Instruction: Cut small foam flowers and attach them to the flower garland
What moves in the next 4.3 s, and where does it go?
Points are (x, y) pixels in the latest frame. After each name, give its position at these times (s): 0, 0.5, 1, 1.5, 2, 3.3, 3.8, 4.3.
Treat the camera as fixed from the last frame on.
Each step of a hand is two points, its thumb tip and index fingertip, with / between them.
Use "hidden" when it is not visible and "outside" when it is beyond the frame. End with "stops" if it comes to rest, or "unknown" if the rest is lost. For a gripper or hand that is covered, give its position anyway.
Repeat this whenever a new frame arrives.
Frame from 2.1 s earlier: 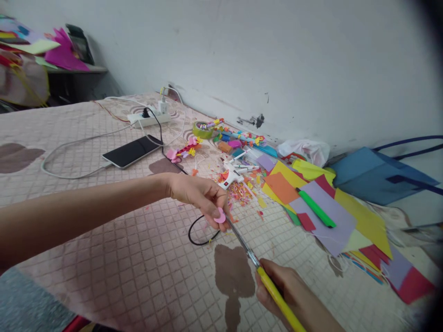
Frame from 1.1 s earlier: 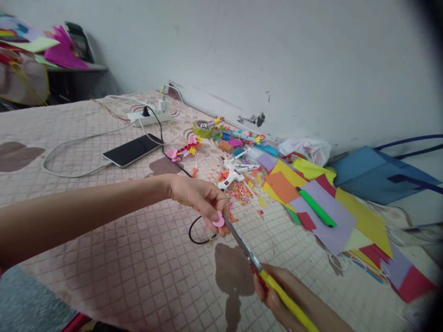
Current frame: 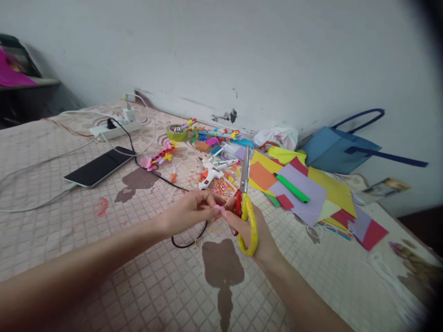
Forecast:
scissors with yellow and red handles: (243, 196) (251, 197) (253, 197) (253, 199) (248, 199) (248, 235) (250, 247) (252, 248)
small pink foam flower: (219, 209) (225, 211) (227, 210) (224, 211) (224, 217) (213, 206) (210, 208) (209, 210)
left hand: (225, 212)/(215, 214) (202, 190)/(204, 187) (200, 192)/(207, 179) (227, 215)/(219, 218) (224, 217)/(216, 221) (216, 204)/(209, 209) (214, 208)/(206, 211) (212, 211)/(205, 212)
right hand: (221, 208)/(228, 212) (227, 208)/(236, 212) (230, 211)/(237, 212) (229, 212)/(236, 213) (228, 211)/(232, 213) (244, 248)/(251, 261) (243, 263)/(254, 270) (247, 266)/(260, 274)

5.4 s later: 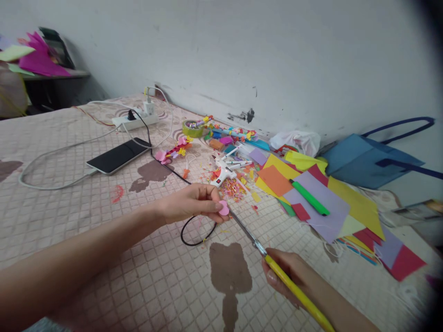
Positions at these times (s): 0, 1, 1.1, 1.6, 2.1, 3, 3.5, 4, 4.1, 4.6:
scissors with yellow and red handles: (265, 255) (266, 261) (266, 262) (266, 265) (267, 268) (265, 267) (266, 258) (266, 258) (265, 257) (257, 255)
small pink foam flower: (224, 207) (221, 215) (220, 216) (217, 221) (214, 227) (216, 225) (227, 212) (229, 211) (229, 209) (225, 208)
left hand: (226, 209)/(219, 210) (224, 215)/(218, 216) (224, 216)/(216, 217) (222, 222)/(213, 221) (220, 231)/(211, 228) (220, 227)/(213, 226) (231, 212)/(222, 214) (233, 209)/(225, 215) (233, 209)/(225, 214) (228, 206)/(224, 215)
right hand: (255, 270)/(271, 282) (262, 285)/(273, 287) (264, 287)/(274, 288) (262, 294)/(279, 294) (268, 297)/(280, 298) (267, 295)/(276, 297) (261, 283)/(270, 285) (259, 279)/(269, 285) (259, 277)/(269, 284) (247, 276)/(264, 282)

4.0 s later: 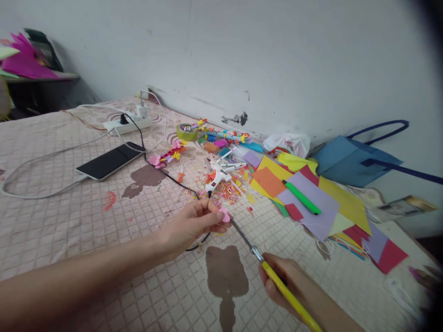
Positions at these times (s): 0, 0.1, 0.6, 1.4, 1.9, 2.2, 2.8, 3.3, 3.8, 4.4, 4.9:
scissors with yellow and red handles: (261, 259) (260, 259) (253, 257) (249, 260) (249, 259) (248, 259) (246, 256) (247, 257) (249, 258) (253, 262) (253, 263)
right hand: (255, 281)/(265, 287) (255, 279)/(265, 285) (243, 278)/(259, 284) (243, 278)/(251, 287) (239, 276)/(252, 286) (235, 280)/(251, 286) (239, 273)/(250, 284) (245, 273)/(248, 283) (245, 275)/(253, 287) (245, 279)/(256, 291) (247, 279)/(254, 293)

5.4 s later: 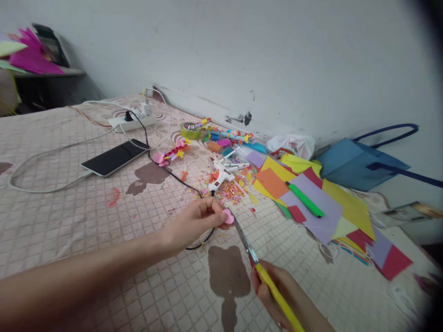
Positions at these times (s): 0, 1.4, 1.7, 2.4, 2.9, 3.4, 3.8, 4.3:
scissors with yellow and red handles: (256, 263) (255, 206) (257, 204) (259, 208) (261, 214) (265, 218) (261, 216) (262, 214)
small pink foam flower: (228, 217) (228, 222) (231, 222) (233, 224) (230, 228) (229, 228) (229, 224) (231, 226)
left hand: (232, 216)/(223, 221) (230, 220)/(223, 227) (230, 216)/(229, 222) (233, 219)/(229, 240) (227, 228)/(231, 244) (228, 228)/(228, 235) (229, 221)/(221, 230) (235, 226)/(228, 233)
right hand: (257, 280)/(259, 294) (231, 219)/(236, 220) (234, 222)/(240, 219) (237, 225)/(242, 221) (236, 230)/(242, 224) (239, 229)/(241, 224) (233, 231)/(237, 225) (235, 229)/(239, 226)

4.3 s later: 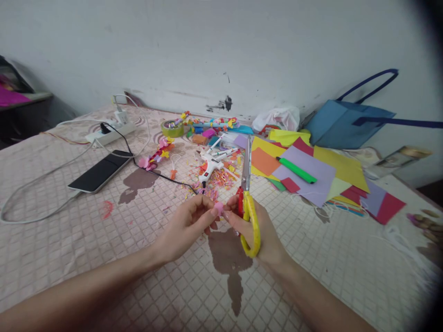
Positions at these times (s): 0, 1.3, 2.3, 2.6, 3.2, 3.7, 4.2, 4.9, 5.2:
scissors with yellow and red handles: (246, 192) (224, 223) (221, 222) (221, 222) (224, 227) (228, 231) (231, 232) (236, 235) (236, 236)
small pink foam flower: (219, 209) (191, 180) (192, 177) (193, 177) (194, 181) (193, 184) (194, 187) (192, 190) (192, 191)
left hand: (221, 209)/(217, 217) (192, 182)/(192, 191) (194, 178)/(195, 188) (193, 179)/(194, 188) (194, 181)/(196, 193) (193, 184)/(194, 193) (194, 187)/(193, 195) stops
right hand: (222, 212)/(227, 208) (216, 234)/(224, 249) (207, 232)/(214, 242) (209, 233)/(215, 243) (212, 240)/(220, 251) (219, 243)/(227, 254) (221, 248)/(233, 259) (227, 254)/(241, 263) (227, 254)/(242, 263)

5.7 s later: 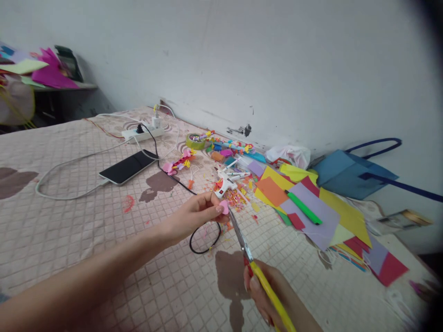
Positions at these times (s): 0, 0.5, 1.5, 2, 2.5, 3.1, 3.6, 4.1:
scissors with yellow and red handles: (250, 260) (253, 261) (254, 261) (254, 261) (263, 243) (275, 221) (266, 216) (263, 211)
small pink foam flower: (224, 207) (224, 208) (225, 210) (225, 210) (227, 208) (233, 214) (235, 217) (239, 225)
left hand: (227, 208)/(221, 214) (227, 208)/(221, 214) (227, 211)/(219, 217) (227, 211)/(221, 216) (230, 210)/(225, 218) (234, 216)/(229, 225) (237, 221)/(233, 227) (243, 223)/(238, 226)

